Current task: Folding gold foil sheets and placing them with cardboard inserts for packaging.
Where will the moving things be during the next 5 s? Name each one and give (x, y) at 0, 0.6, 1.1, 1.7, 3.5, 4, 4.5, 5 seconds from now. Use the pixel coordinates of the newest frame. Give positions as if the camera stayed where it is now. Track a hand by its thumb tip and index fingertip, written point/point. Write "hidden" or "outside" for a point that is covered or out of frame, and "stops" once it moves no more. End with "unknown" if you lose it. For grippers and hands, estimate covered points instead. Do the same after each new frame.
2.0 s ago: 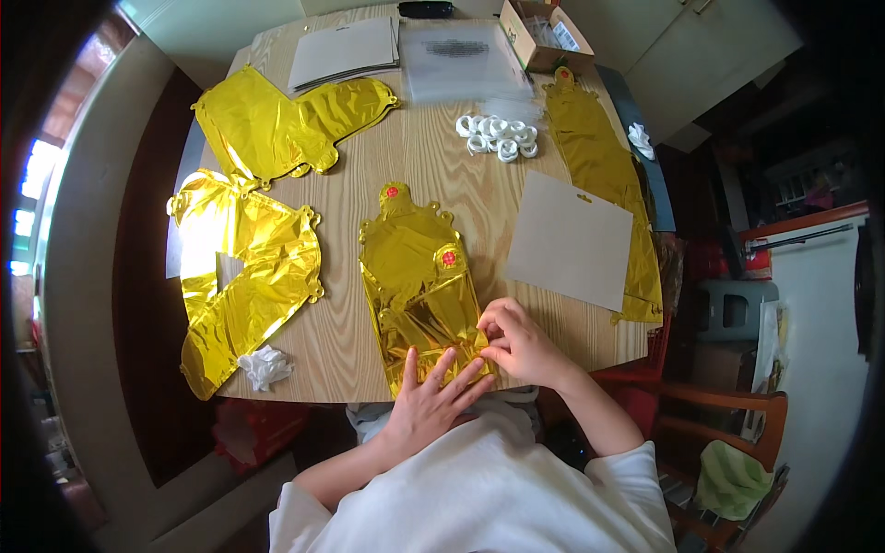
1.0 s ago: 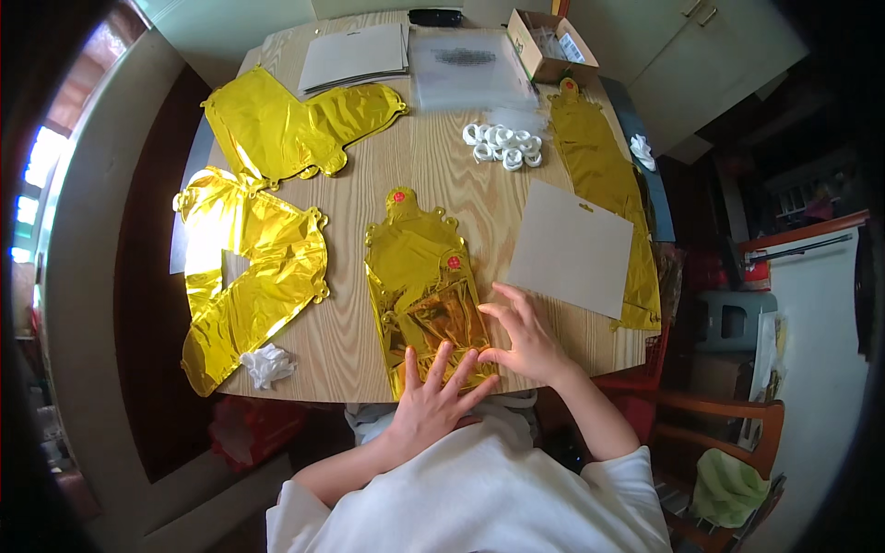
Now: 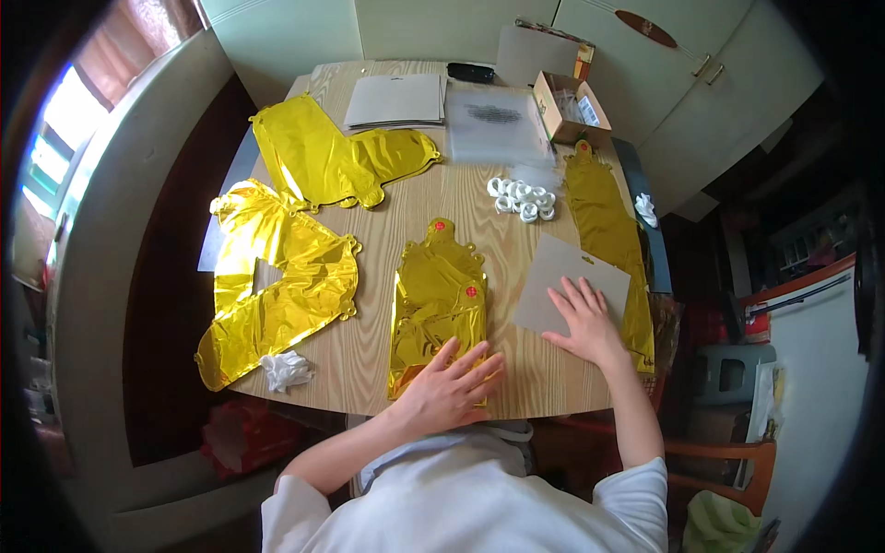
gold foil letter balloon with red valves: (440, 315) (430, 313) (431, 318) (428, 297) (427, 277) (425, 279) (417, 292) (429, 336)
cardboard insert with FALL print and grey back: (573, 290) (560, 339) (561, 374) (441, 377) hidden hidden (436, 363) (437, 367)
left hand: (486, 419)/(498, 372) (485, 397)/(477, 330) (412, 392)/(388, 337) (438, 392)/(439, 358) unknown
right hand: (546, 338)/(555, 290) (518, 416)/(538, 347) (556, 411)/(552, 391) (430, 445)/(424, 419) (457, 271)/(462, 246) (455, 281)/(455, 274) (452, 299)/(443, 282) (470, 337)/(460, 335)

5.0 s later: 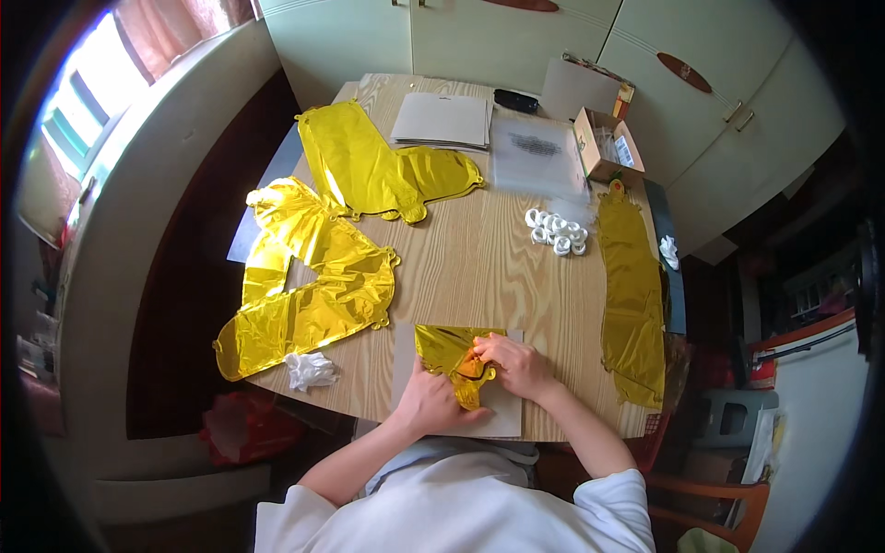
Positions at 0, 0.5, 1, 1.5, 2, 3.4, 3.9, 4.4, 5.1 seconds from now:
gold foil letter balloon with red valves: (456, 354) (457, 361) (469, 363) (465, 363) (459, 364) (463, 376) (465, 363) stops
left hand: (489, 408)/(481, 363) (447, 397)/(449, 387) (462, 373)/(460, 327) (472, 395)/(463, 339) (462, 405)/(434, 339) (472, 356)/(486, 322) (474, 353)/(488, 322) unknown
right hand: (493, 359)/(485, 356) (494, 369)/(485, 365) (490, 375)/(488, 372) (474, 370)/(475, 338) (474, 384)/(488, 342) (459, 400)/(472, 360) (475, 363)/(478, 360) (468, 363)/(472, 364) (462, 372)/(461, 364)

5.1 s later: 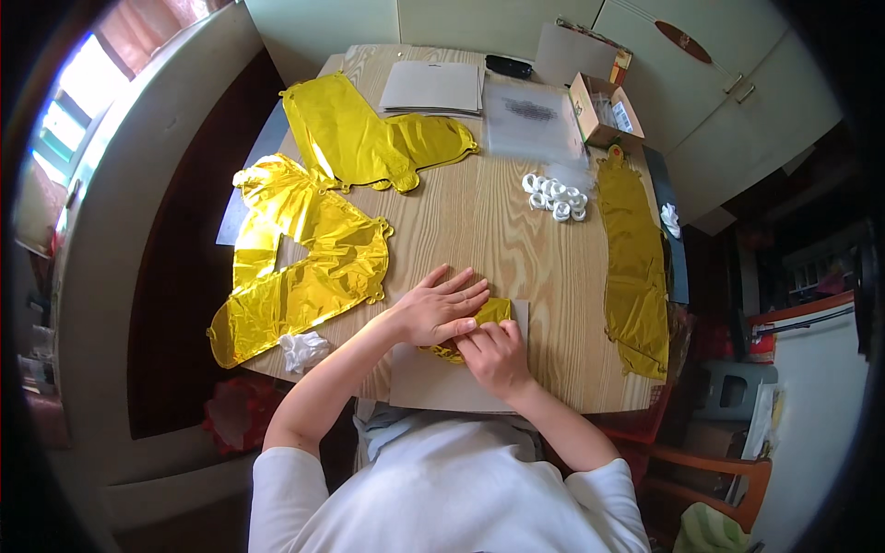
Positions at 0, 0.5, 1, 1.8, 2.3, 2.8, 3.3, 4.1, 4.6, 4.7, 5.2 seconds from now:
gold foil letter balloon with red valves: (467, 330) (475, 326) (484, 336) (488, 349) (490, 339) stops
right hand: (462, 345)/(461, 337) (466, 360)/(467, 356) (471, 419)/(476, 372) (498, 354)/(501, 324) (493, 378)/(493, 361) (493, 370)/(492, 360) (490, 372)/(492, 368) (489, 370)/(492, 359) (492, 369)/(496, 369) (492, 372)/(495, 370) (507, 387)/(498, 376)

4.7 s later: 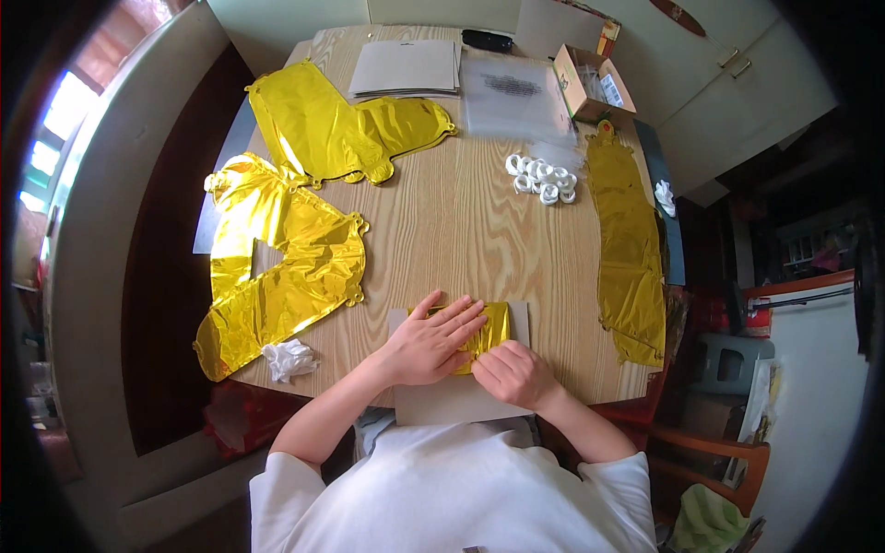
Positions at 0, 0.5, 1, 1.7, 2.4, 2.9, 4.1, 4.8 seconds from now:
gold foil letter balloon with red valves: (478, 336) (478, 337) (470, 338) (456, 337) (471, 338) (473, 338) (467, 347) (456, 347)
cardboard insert with FALL print and grey back: (460, 379) (460, 379) (460, 379) (460, 379) (460, 379) (463, 377) (567, 312) (563, 310)
left hand: (465, 355)/(481, 314) (475, 368)/(493, 326) (472, 363)/(495, 338) (473, 419)/(486, 360) (466, 336)/(466, 285) (457, 339)/(467, 297) (487, 394)/(474, 329) (486, 386)/(471, 330)
right hand: (482, 369)/(485, 367) (498, 383)/(488, 373) (492, 337)/(485, 310) (483, 353)/(492, 306) (481, 355)/(501, 299) (475, 424)/(472, 401) (615, 315)/(623, 297) (464, 347)/(472, 307)

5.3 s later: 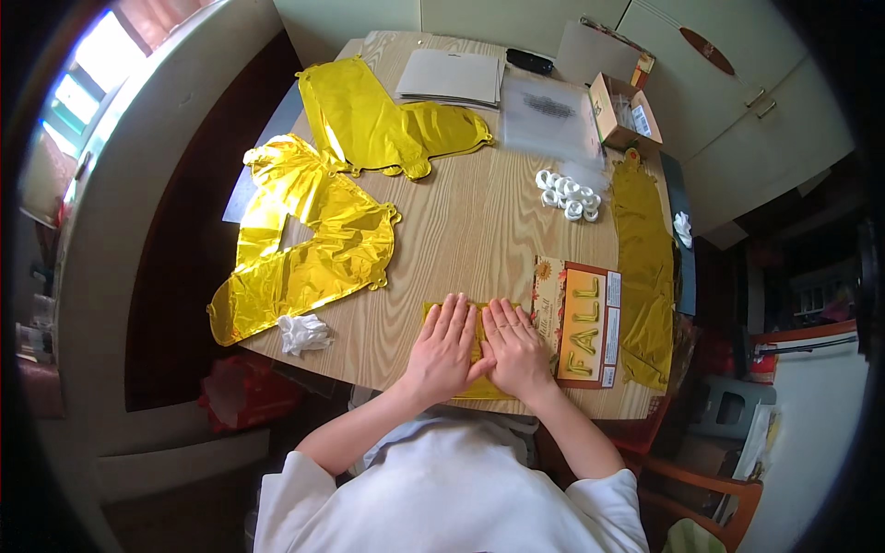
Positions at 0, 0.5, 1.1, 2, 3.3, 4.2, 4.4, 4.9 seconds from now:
gold foil letter balloon with red valves: (476, 353) (469, 353) (475, 348) (471, 367) (457, 323) (467, 314) (470, 307) (468, 307)
left hand: (491, 358)/(470, 307) (476, 374)/(447, 308) (487, 396)/(478, 329) (423, 364)/(446, 363) (464, 372)/(469, 332) (430, 360)/(417, 319) (432, 366)/(419, 331) (427, 357)/(419, 340)
right hand: (484, 343)/(488, 309) (488, 342)/(489, 309) (494, 343)/(496, 306) (524, 366)/(517, 339) (506, 336)/(496, 317) (499, 287)/(526, 239) (495, 314)/(513, 273) (490, 372)/(517, 317)

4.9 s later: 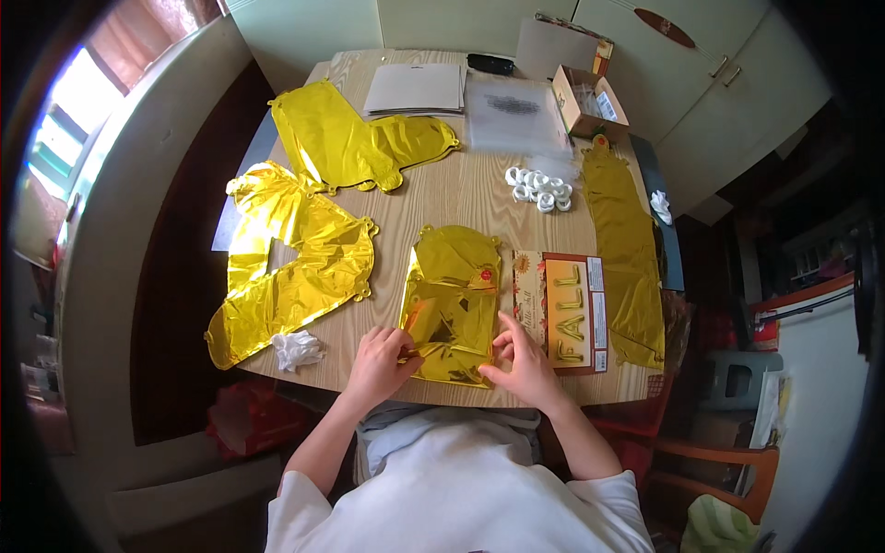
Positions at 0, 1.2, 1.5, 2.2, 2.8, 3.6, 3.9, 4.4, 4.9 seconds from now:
gold foil letter balloon with red valves: (452, 308) (447, 302) (445, 294) (452, 284) (452, 284) (457, 286) (456, 285) stops
left hand: (418, 362)/(408, 346) (412, 349)/(399, 306) (415, 342)/(408, 330) (419, 332)/(432, 319) (463, 326)/(469, 303) (456, 332)/(443, 273) (460, 340)/(447, 277) unknown
right hand: (481, 370)/(502, 313) (479, 360)/(496, 310) (482, 340)/(488, 330) (510, 312)/(504, 298) (493, 365)/(493, 347) (512, 332)/(508, 310) (518, 314)/(510, 295) (508, 325)/(498, 300) (485, 363)/(490, 333)

